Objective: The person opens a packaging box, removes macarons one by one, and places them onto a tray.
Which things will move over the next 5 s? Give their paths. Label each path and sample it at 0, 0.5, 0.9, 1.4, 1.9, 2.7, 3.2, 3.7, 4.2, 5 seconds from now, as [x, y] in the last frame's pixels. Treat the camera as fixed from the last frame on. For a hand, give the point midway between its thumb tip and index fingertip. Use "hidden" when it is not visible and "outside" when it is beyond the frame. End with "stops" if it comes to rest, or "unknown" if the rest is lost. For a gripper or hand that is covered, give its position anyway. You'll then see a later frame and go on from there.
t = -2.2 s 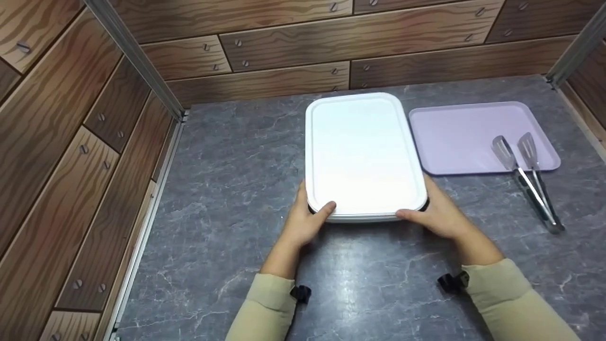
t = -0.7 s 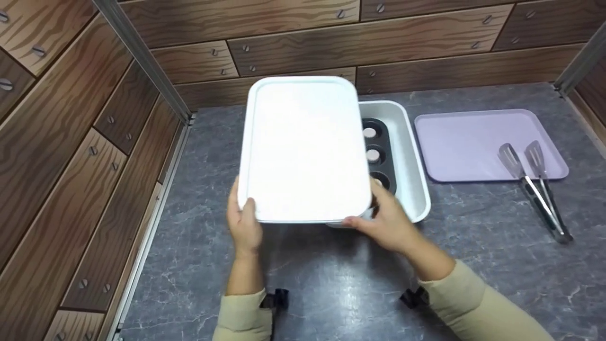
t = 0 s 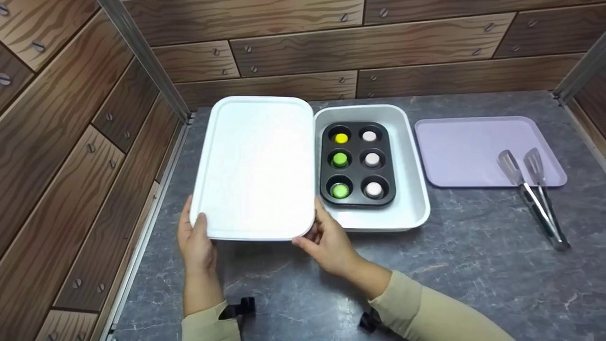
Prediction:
white plastic box lid: [257, 167] [252, 181] [254, 186] [255, 175] [258, 171] stops
metal tongs: [534, 194] [534, 194] [534, 194] [534, 194] [534, 194] [534, 194] [534, 194] [537, 194] [528, 181] [434, 164]
left hand: [209, 208] [207, 218] [211, 221] [233, 221] [237, 216] [288, 201] [326, 205] stops
right hand: [313, 219] [305, 230] [306, 229] [302, 219] [304, 213] [356, 225] [544, 182] [545, 209] [534, 199] [451, 181]

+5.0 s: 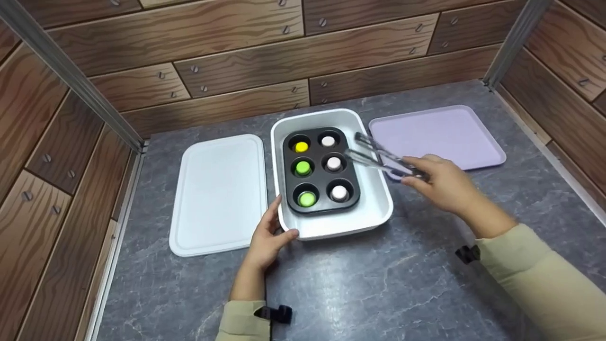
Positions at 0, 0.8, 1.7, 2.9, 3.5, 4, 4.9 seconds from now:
metal tongs: [390, 161] [345, 184] [333, 184] [335, 189] [339, 179] [369, 141] [415, 120]
green macaron: [307, 199] [307, 199] [307, 199] [305, 195] [305, 184] [331, 138] [383, 114]
right hand: [408, 174] [360, 191] [352, 189] [356, 196] [355, 187] [387, 152] [426, 134]

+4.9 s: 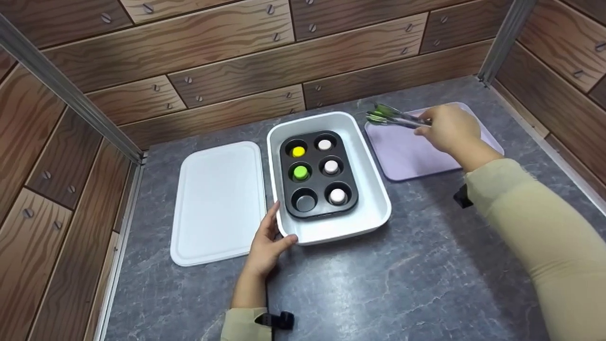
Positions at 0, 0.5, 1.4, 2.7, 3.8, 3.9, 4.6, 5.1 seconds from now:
metal tongs: [409, 120] [415, 125] [413, 130] [376, 149] [370, 183] [370, 183] [365, 184] [367, 170]
green macaron: [377, 116] [386, 122] [385, 127] stops
pale pink macaron: [338, 196] [338, 196] [338, 196] [338, 196] [338, 196] [338, 196] [338, 194] [334, 178]
right hand: [421, 133] [428, 140] [425, 142] [394, 158] [391, 189] [390, 189] [389, 192] [390, 180]

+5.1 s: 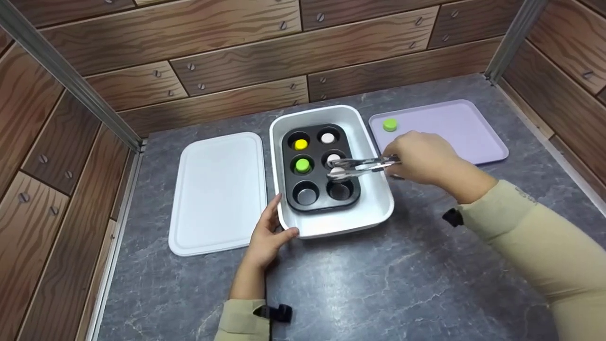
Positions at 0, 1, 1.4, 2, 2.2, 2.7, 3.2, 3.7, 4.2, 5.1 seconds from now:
metal tongs: [371, 165] [421, 109] [438, 108] [445, 116] [446, 119] [444, 120] [446, 120] [449, 114] [419, 108] [366, 145]
pale pink macaron: [337, 172] [386, 103] [408, 100] [419, 111] [420, 113] [420, 118] stops
right hand: [394, 176] [437, 121] [455, 121] [461, 133] [462, 136] [461, 135] [461, 136] [462, 129] [435, 119] [384, 154]

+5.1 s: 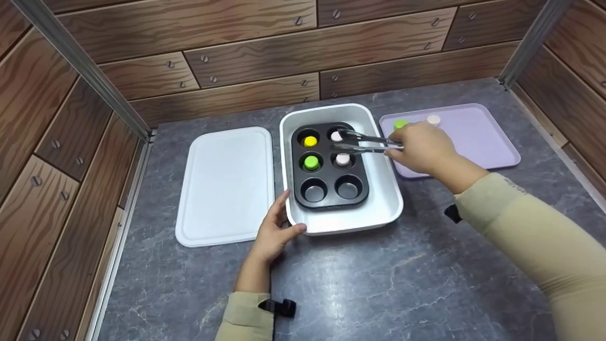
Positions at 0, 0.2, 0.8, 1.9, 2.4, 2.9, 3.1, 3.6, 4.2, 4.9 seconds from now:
metal tongs: [377, 145] [375, 150] [373, 155] [370, 158] [379, 150] [408, 134] [422, 129] [454, 118] [480, 118] [492, 123]
pale pink macaron: [343, 159] [343, 159] [343, 159] [340, 158] [346, 146] [371, 128] [386, 122] [420, 106] [451, 107] [466, 112]
right hand: [395, 154] [395, 160] [392, 164] [390, 169] [398, 161] [424, 148] [437, 144] [470, 133] [498, 135] [510, 141]

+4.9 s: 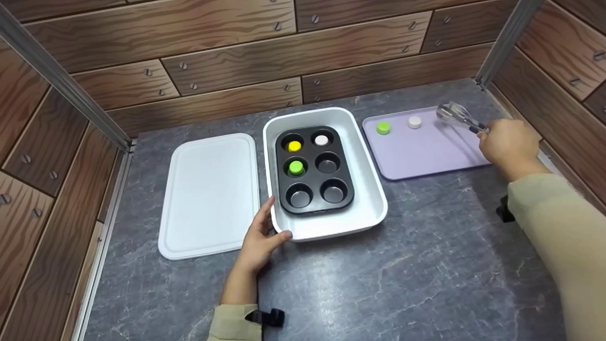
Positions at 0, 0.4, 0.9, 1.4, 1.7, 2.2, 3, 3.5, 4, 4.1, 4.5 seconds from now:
metal tongs: [471, 123] [468, 125] [467, 126] [475, 114] [467, 106] [406, 108] [344, 152] [330, 163] [324, 163] stops
right hand: [488, 140] [487, 142] [485, 144] [488, 130] [479, 119] [422, 125] [365, 160] [350, 172] [347, 172] stops

